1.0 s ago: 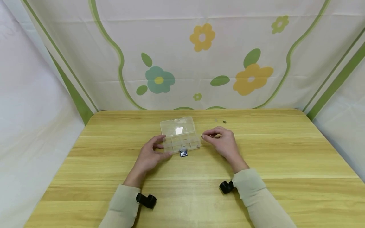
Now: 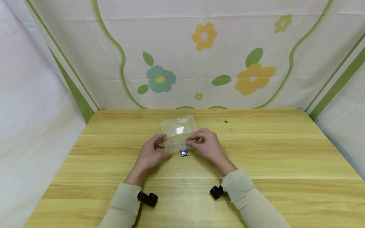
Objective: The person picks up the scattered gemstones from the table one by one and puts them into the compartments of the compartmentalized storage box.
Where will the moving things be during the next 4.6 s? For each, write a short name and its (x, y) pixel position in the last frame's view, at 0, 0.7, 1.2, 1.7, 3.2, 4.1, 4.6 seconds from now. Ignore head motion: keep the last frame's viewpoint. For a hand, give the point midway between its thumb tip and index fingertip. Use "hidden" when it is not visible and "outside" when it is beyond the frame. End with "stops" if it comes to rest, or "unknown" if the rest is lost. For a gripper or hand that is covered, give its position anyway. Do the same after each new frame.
small pale gemstone: (186, 142) (182, 144) (180, 146) hidden hidden hidden hidden
right hand: (187, 142) (182, 145) (180, 145) (180, 146) (200, 132) (215, 129) (221, 128)

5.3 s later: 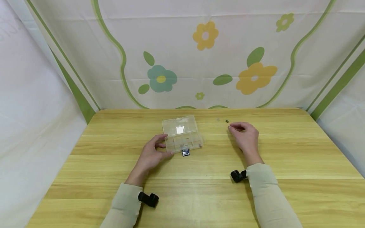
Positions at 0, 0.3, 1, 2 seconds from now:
small amber gemstone: hidden hidden (230, 131) (225, 126)

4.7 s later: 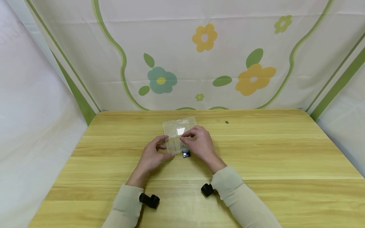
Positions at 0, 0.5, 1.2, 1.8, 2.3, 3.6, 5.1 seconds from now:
right hand: (181, 139) (179, 139) (179, 140) (179, 140) (180, 140) (187, 137) (223, 121)

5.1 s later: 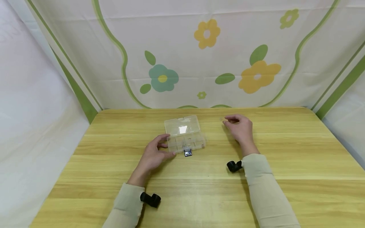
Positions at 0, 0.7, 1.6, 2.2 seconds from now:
right hand: (226, 120) (231, 119) (230, 120) (233, 118)

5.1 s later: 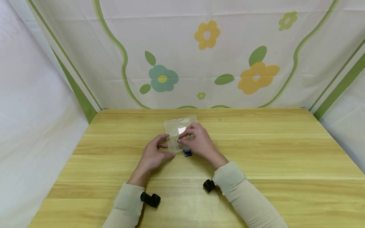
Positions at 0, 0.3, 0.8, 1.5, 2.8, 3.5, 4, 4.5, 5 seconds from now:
dark green gemstone: (178, 141) (176, 145) (175, 147) (174, 150) stops
right hand: (178, 142) (175, 145) (174, 147) (174, 147) (177, 142) (189, 131) (202, 122) (215, 117) (219, 117)

